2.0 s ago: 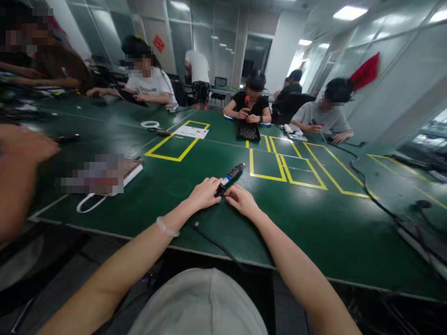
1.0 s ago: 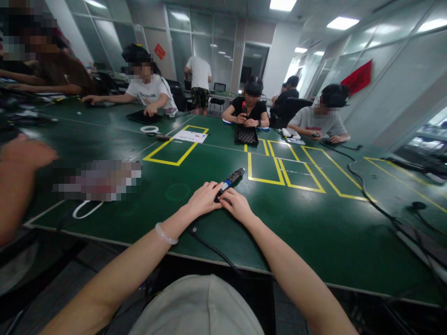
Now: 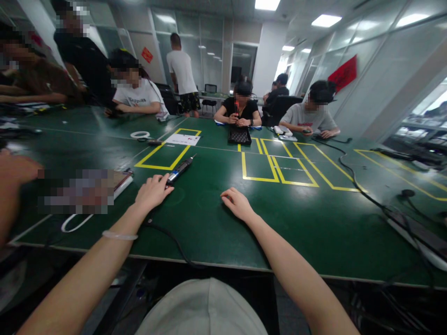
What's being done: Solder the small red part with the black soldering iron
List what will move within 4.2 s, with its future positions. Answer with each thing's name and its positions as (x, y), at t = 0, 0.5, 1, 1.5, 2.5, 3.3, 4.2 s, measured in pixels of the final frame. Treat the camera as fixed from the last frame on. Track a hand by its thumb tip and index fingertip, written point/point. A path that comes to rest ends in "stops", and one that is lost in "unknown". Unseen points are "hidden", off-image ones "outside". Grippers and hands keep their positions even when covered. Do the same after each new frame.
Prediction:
black soldering iron with blue label: (175, 174) (154, 172) (155, 169) (150, 176) (156, 166) (179, 174) (224, 184)
small red part: hidden hidden (155, 175) (223, 193) (221, 196) stops
left hand: (173, 187)/(169, 176) (154, 185)/(147, 178) (160, 177)/(157, 177) (226, 191)/(230, 188) (172, 177)/(166, 167) (179, 188)/(174, 181) (218, 204)/(219, 190)

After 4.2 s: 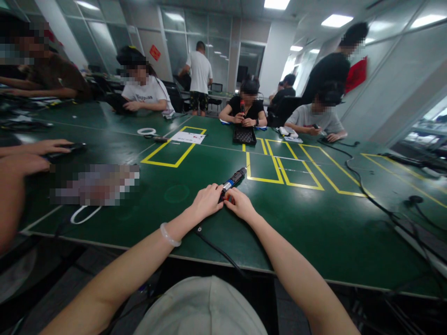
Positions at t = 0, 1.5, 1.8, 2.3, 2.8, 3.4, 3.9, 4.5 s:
black soldering iron with blue label: (230, 183) (200, 173) (176, 169) (171, 168) (166, 172) (166, 172) (166, 172) (177, 171)
small red part: (226, 198) hidden hidden (167, 180) (191, 187) (226, 196) stops
left hand: (222, 203)/(224, 189) (196, 188)/(198, 177) (174, 181)/(173, 173) (170, 183)/(166, 178) (202, 184)/(203, 185) (229, 204)/(234, 188) (201, 179)/(201, 170) (180, 186)/(172, 178)
right hand: (226, 202)/(226, 201) (231, 194)/(229, 195) (231, 194)/(229, 195) (231, 195)/(229, 196) (230, 194)/(229, 195) (227, 197)/(229, 197) stops

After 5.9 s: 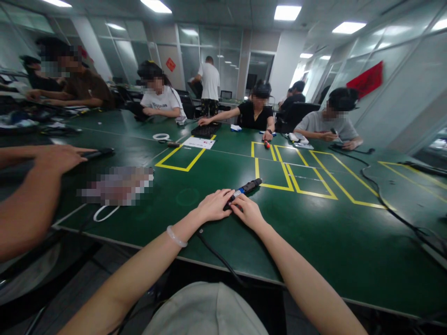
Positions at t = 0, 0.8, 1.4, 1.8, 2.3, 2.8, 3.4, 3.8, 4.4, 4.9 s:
black soldering iron with blue label: (241, 192) (232, 186) (180, 173) (181, 172) (180, 175) (180, 175) (182, 172) (188, 174) (234, 186) (238, 188)
small red part: hidden hidden hidden hidden (238, 195) (238, 200) (238, 198) (239, 200) (237, 199) (231, 202)
left hand: (230, 210)/(236, 192) (222, 201)/(229, 187) (181, 185)/(179, 173) (179, 184)/(175, 181) (237, 193)/(238, 194) (242, 204)/(239, 200) (184, 183)/(176, 177) (189, 188)/(182, 182) (225, 203)/(226, 188) (228, 206)/(230, 191)
right hand: (232, 206)/(230, 207) (236, 204)/(233, 203) (236, 205)/(233, 204) (236, 205)/(233, 204) (239, 197)/(237, 198) (240, 198)/(241, 200) (241, 198)/(240, 196) (239, 200)/(238, 198) (238, 201)/(240, 199) (232, 205)/(232, 204)

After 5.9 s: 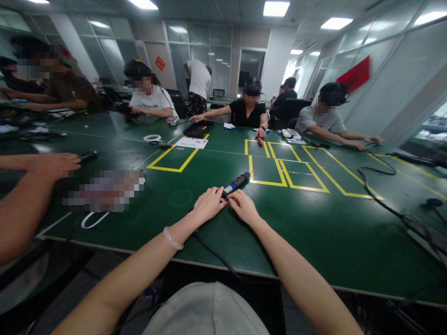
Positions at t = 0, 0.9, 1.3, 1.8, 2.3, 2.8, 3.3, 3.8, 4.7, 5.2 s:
black soldering iron with blue label: (233, 186) (173, 173) (172, 172) (171, 175) (171, 175) (171, 175) (170, 174) (172, 173) (219, 181) (234, 187)
small red part: hidden hidden (168, 184) (185, 182) (234, 197) (232, 199) (230, 198) (231, 198) (230, 196) hidden
left hand: (226, 202)/(224, 189) (174, 185)/(166, 183) (171, 188)/(165, 179) (189, 181)/(189, 180) (237, 201)/(239, 183) (230, 196)/(234, 182) (174, 186)/(167, 178) (173, 188)/(167, 181) (213, 198)/(214, 183) (227, 207)/(232, 191)

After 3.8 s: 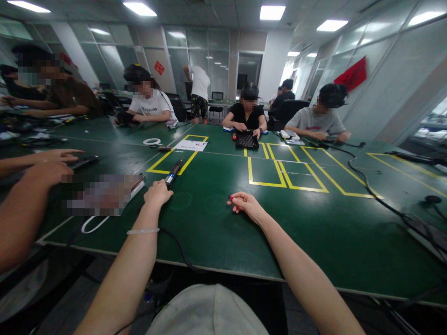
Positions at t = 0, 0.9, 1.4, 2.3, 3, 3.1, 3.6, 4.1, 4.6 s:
black soldering iron with blue label: (171, 177) (218, 183) (233, 190) (232, 187) (177, 177) (174, 177) (170, 176) stops
small red part: (230, 200) (229, 199) hidden hidden hidden hidden hidden (219, 192) (231, 198)
left hand: (172, 191)/(166, 185) (213, 200)/(214, 186) (226, 209)/(231, 194) (224, 204)/(228, 189) (175, 189)/(173, 178) (171, 189)/(170, 178) (166, 188)/(161, 188) (224, 184)/(229, 187) (233, 196)/(237, 190)

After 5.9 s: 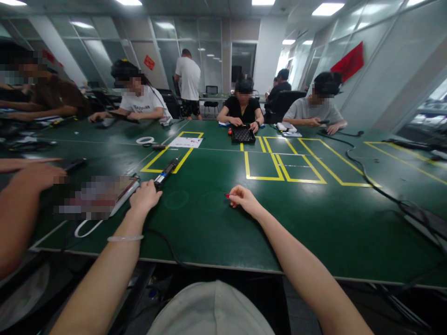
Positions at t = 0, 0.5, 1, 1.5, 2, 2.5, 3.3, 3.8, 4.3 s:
black soldering iron with blue label: (163, 176) (188, 176) (227, 183) (232, 185) (232, 185) (232, 183) (174, 174) (166, 175) (162, 178)
small red part: (228, 196) (228, 197) (227, 196) hidden hidden hidden hidden (162, 184) (206, 189)
left hand: (164, 190)/(156, 183) (187, 191)/(182, 185) (222, 200)/(222, 189) (224, 204)/(226, 190) (227, 204)/(226, 192) (227, 201)/(227, 186) (173, 187)/(167, 181) (167, 187)/(162, 186) (210, 185)/(214, 186)
right hand: (228, 197)/(232, 195) (227, 198)/(231, 196) (228, 199)/(228, 198) (227, 203)/(225, 202) (225, 201)/(222, 201) (233, 192)/(230, 191) (232, 195)/(230, 194) stops

